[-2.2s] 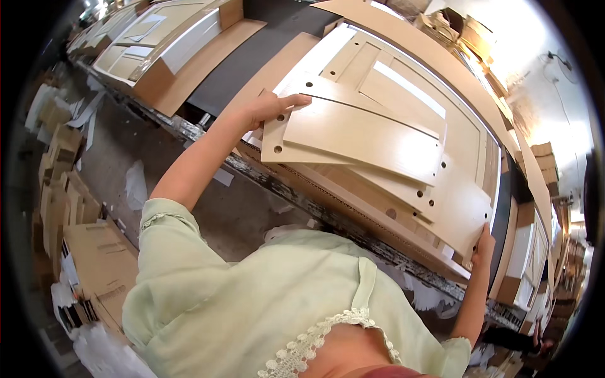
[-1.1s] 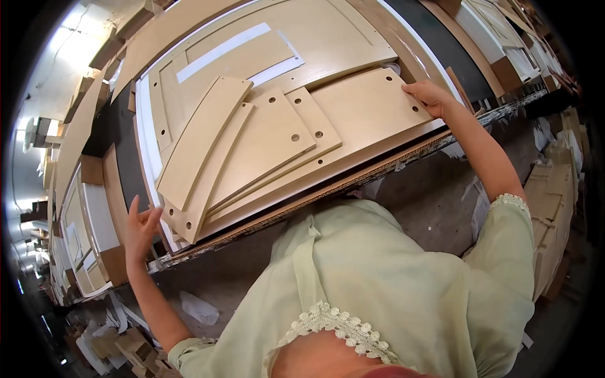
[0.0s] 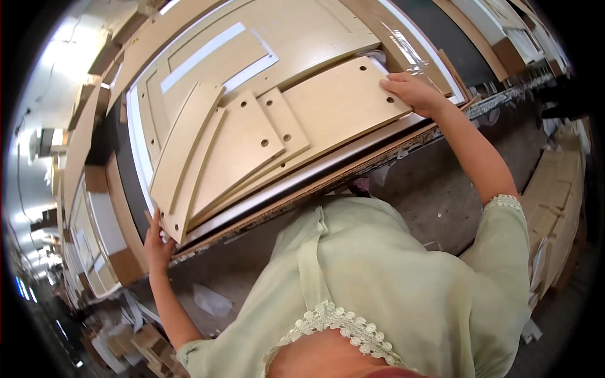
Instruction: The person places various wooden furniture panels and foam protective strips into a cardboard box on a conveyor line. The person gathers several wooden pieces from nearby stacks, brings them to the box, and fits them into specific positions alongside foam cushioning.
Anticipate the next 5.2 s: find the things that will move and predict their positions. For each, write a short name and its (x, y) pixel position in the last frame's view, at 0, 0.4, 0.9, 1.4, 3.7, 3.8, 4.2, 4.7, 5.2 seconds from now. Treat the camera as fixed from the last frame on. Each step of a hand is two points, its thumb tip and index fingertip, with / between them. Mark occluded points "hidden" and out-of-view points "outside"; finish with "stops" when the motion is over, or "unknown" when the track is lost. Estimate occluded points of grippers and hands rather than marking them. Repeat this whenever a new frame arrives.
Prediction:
long wooden panel with holes: (336, 106) (330, 109) (334, 111) (340, 113) (315, 126) stops
wide wooden panel with corner holes: (236, 151) (233, 151) (240, 149) (240, 168) (240, 168) (240, 168) (240, 168) (223, 174) (209, 177)
narrow grooved wooden panel: (184, 144) (182, 143) (186, 140) (187, 136) (181, 156) (177, 156) (189, 169) (345, 75) (358, 78)
narrow wooden panel with holes: (197, 175) (197, 174) (204, 168) (208, 141) (210, 166) (206, 166) (211, 178) (326, 103) (343, 108)
left hand: (172, 235)/(156, 209) (174, 240)/(158, 210) (157, 202)/(151, 188) (331, 86)/(315, 77) (199, 218)/(169, 190) (197, 217)/(168, 190) (173, 212)/(150, 198) (211, 158)/(188, 149) (275, 135)/(270, 120)
right hand: (381, 82)/(377, 89) (373, 91)/(382, 100) (376, 85)/(385, 93) (393, 90)/(385, 82) (210, 144)/(168, 125) (209, 151)/(168, 131) (231, 161)/(184, 152) (399, 102)/(361, 55) (417, 111)/(387, 58)

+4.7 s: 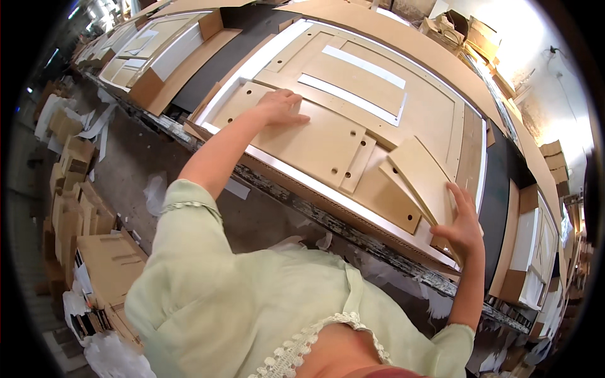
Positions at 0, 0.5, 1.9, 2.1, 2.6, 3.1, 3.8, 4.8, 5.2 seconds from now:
wide wooden panel with corner holes: (298, 137) (292, 126) (281, 123) stops
narrow grooved wooden panel: (430, 184) (433, 194) (376, 188) (380, 198) stops
narrow wooden panel with holes: (402, 184) (406, 198) (395, 165) (394, 167) (388, 165) hidden hidden hidden hidden
left hand: (304, 120)/(298, 96) (353, 161)/(361, 151) (363, 179)/(372, 153) (362, 176)/(370, 153) (170, 207)/(170, 206) (169, 251)/(168, 250) (170, 257)/(172, 260) (97, 294)/(99, 295) (121, 287)/(125, 288)
right hand: (438, 230)/(450, 185) (440, 246)/(458, 203) (395, 221)/(400, 175) (408, 209)/(422, 188) (406, 205)/(414, 184) (346, 137)/(348, 126) (140, 89)/(138, 85) (101, 192)/(103, 191) (75, 246)/(76, 246)

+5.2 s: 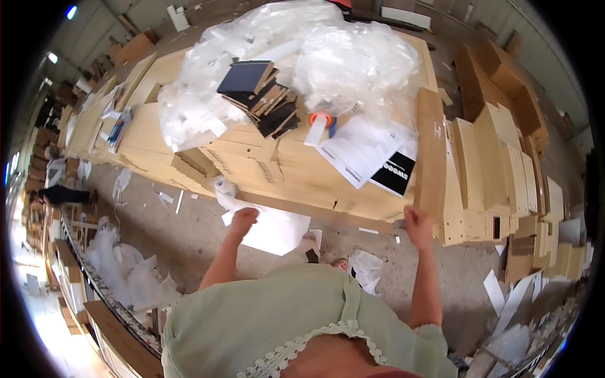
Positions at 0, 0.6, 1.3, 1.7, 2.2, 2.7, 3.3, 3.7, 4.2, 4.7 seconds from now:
long white foam strip: hidden hidden hidden hidden (241, 54) (187, 90) (135, 298) (113, 353) (127, 367) (129, 362)
short white foam strip: hidden hidden (448, 182) (390, 248) (381, 239) (348, 209) (252, 242) (203, 257) (143, 272) (91, 320)
left hand: (256, 212)/(256, 211) (205, 102)/(206, 100) (254, 53)/(258, 50) (255, 58)/(257, 57) (240, 64)/(242, 61) (165, 114)/(165, 113) (156, 328)/(152, 335) (131, 370)/(132, 377) (140, 375)/outside (146, 373)/(146, 376)
right hand: (405, 212)/(406, 209) (389, 82)/(393, 84) (461, 186)/(465, 194) (405, 247)/(405, 255) (394, 237)/(394, 244) (367, 213)/(364, 215) (275, 212)/(274, 214) (211, 251)/(213, 251) (146, 266)/(150, 264) (93, 312)/(93, 314)

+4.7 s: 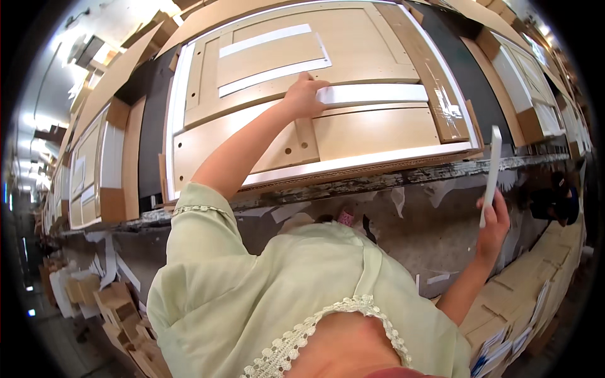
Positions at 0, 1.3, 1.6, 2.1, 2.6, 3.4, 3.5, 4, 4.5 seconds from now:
long white foam strip: (372, 94) (358, 89) (358, 89) (358, 89) hidden hidden hidden hidden hidden
short white foam strip: (492, 175) (294, 122) (294, 122) (294, 122) hidden hidden hidden hidden hidden
left hand: (325, 103)/(326, 88) (269, 125)/(272, 109) (186, 203)/(185, 197) (252, 316)/(251, 312) (223, 335)/(225, 336) (174, 324)/(178, 324) (174, 325)/(179, 325) (175, 335)/(184, 334) (177, 332)/(184, 331)
right hand: (485, 205)/(487, 187) (335, 180)/(338, 167) (352, 253)/(354, 243) (337, 258)/(339, 253) (199, 242)/(201, 239) (140, 259)/(140, 256) (136, 273)/(137, 270) (152, 331)/(152, 332) (177, 351)/(176, 355)

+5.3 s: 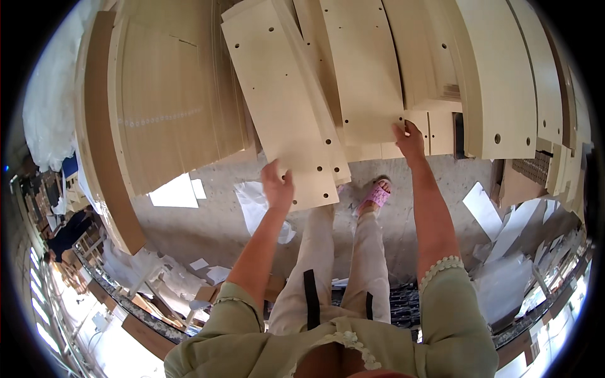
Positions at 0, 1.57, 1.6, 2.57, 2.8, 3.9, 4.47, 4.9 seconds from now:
long wooden board with small holes: (364, 66) (287, 107) stops
wide wooden board with four holes: (499, 76) (499, 76) (499, 76) (477, 106) (492, 131) hidden hidden hidden
wide wooden board with four holes: hidden hidden hidden (521, 73) (552, 126) (285, 130) stops
left hand: (294, 171)/(283, 161) (285, 182)/(275, 178) (290, 177)/(281, 172) (416, 161)/(404, 150) (436, 168)/(422, 158) (282, 187)/(274, 178) (440, 228)/(433, 224) (537, 207)/(531, 204)
right hand: (391, 123)/(396, 121) (363, 194)/(368, 184) (378, 195)/(384, 184) (541, 136)/(544, 128) (556, 187)/(547, 184) (349, 194)/(354, 195) (470, 270)/(468, 270) (526, 225)/(528, 220)

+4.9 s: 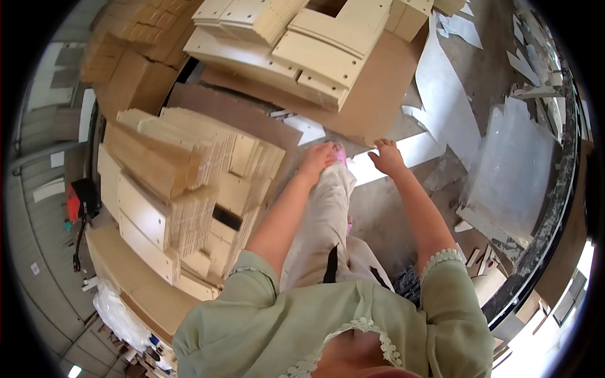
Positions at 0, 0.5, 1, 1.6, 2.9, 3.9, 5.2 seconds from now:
narrow grooved wooden board: (331, 33) (331, 33) (330, 27) (361, 155) (208, 299) (206, 271) (222, 296)
left hand: (332, 145)/(334, 147) (325, 81)/(325, 86) (319, 95)/(321, 98) (368, 172)/(367, 169) (332, 325)/(336, 323) (240, 301)/(251, 299) (238, 324)/(245, 319)
right hand: (372, 155)/(377, 142) (357, 91)/(360, 77) (359, 65)/(358, 37) (389, 163)/(382, 153) (203, 298)/(210, 295) (171, 258)/(169, 251) (165, 251)/(167, 237)

